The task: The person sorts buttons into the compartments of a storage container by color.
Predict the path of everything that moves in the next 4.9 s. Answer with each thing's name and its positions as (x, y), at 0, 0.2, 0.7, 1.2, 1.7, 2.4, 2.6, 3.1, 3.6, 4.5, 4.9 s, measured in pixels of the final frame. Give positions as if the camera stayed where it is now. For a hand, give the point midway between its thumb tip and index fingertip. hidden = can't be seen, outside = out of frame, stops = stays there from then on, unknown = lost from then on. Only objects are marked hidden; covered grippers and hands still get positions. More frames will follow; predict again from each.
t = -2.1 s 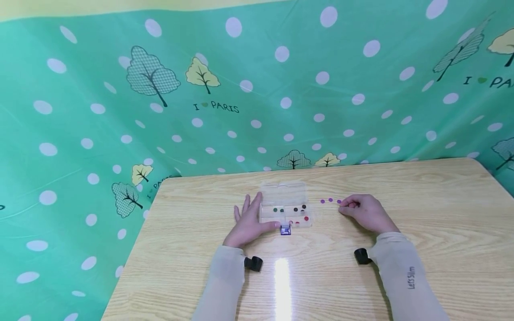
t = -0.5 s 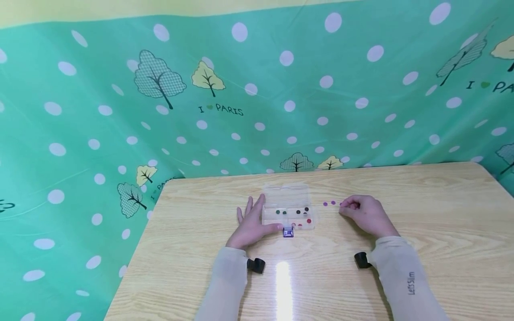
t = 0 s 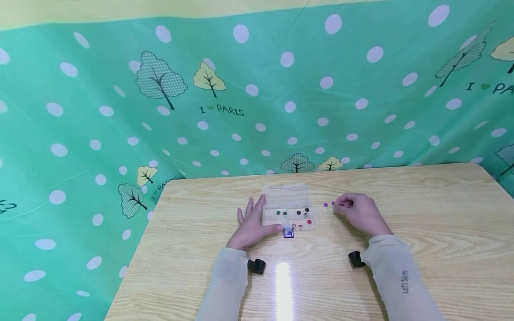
right hand: (334, 208) (331, 207) (324, 206) (316, 206) (306, 207) (293, 209) (290, 210) (280, 213) (274, 213) (267, 210) (266, 211)

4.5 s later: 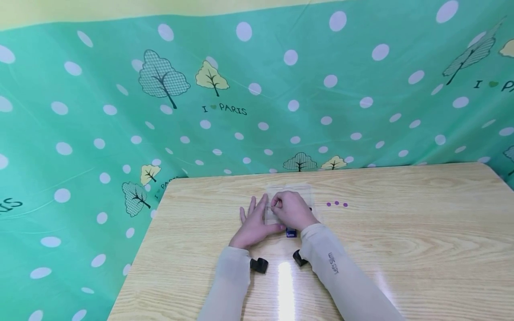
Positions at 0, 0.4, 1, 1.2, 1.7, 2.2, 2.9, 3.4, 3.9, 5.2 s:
right hand: (269, 209) (269, 210) (269, 209) (269, 209) (278, 205) (290, 202) (306, 202) (321, 201) (334, 202) (343, 205)

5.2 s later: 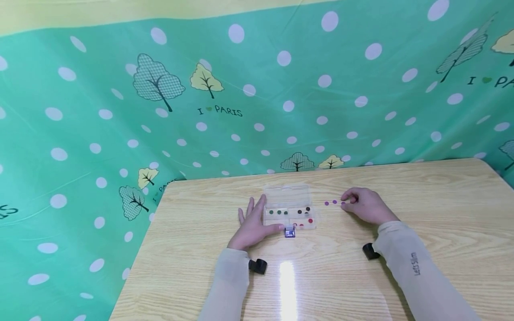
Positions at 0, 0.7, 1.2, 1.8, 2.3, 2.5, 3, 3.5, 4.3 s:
purple button: (343, 203) (343, 203) (343, 203) (343, 203) (340, 201) (338, 200) (333, 201) (324, 201) (309, 206)
right hand: (340, 204) (341, 206) (341, 206) (341, 205) (340, 203) (338, 202) (333, 201) (324, 202) (308, 207)

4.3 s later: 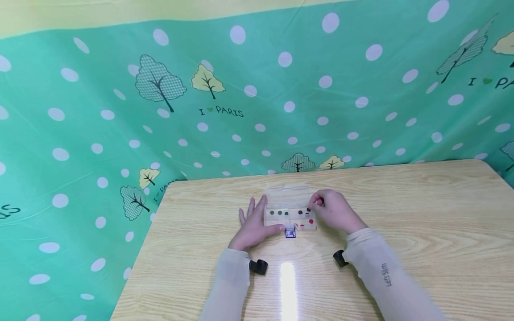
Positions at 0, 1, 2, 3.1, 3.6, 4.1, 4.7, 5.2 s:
purple button: (309, 207) (294, 213) (285, 220) stops
right hand: (309, 207) (293, 214) (281, 219) (281, 220) (287, 217) (294, 212) (305, 208) (313, 206)

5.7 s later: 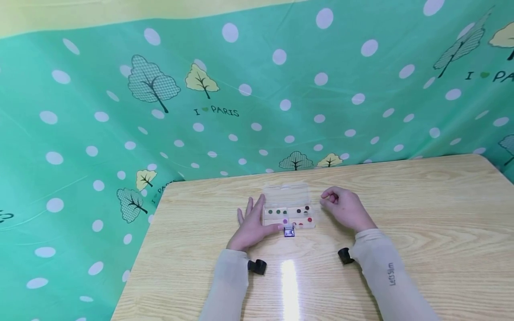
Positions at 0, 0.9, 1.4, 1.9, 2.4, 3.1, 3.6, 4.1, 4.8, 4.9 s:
right hand: (320, 201) (331, 200) (333, 200) (333, 201) (333, 202) (333, 203) (334, 203) (333, 203) (330, 202) (329, 202)

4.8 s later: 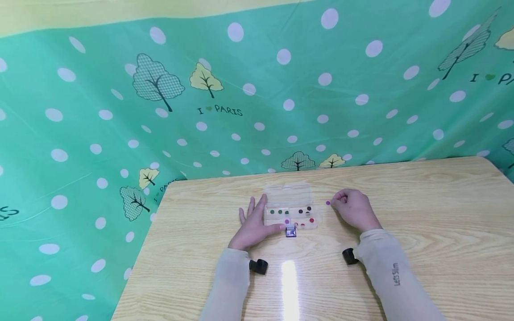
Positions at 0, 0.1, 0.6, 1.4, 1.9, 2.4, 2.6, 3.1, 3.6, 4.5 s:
purple button: (331, 202) (329, 201) (323, 201) (311, 202) (300, 206) (290, 210) (286, 213) (282, 217) (279, 220) hidden
right hand: (332, 203) (331, 202) (324, 202) (310, 203) (299, 207) (289, 212) (285, 215) (279, 218) (277, 220) unknown

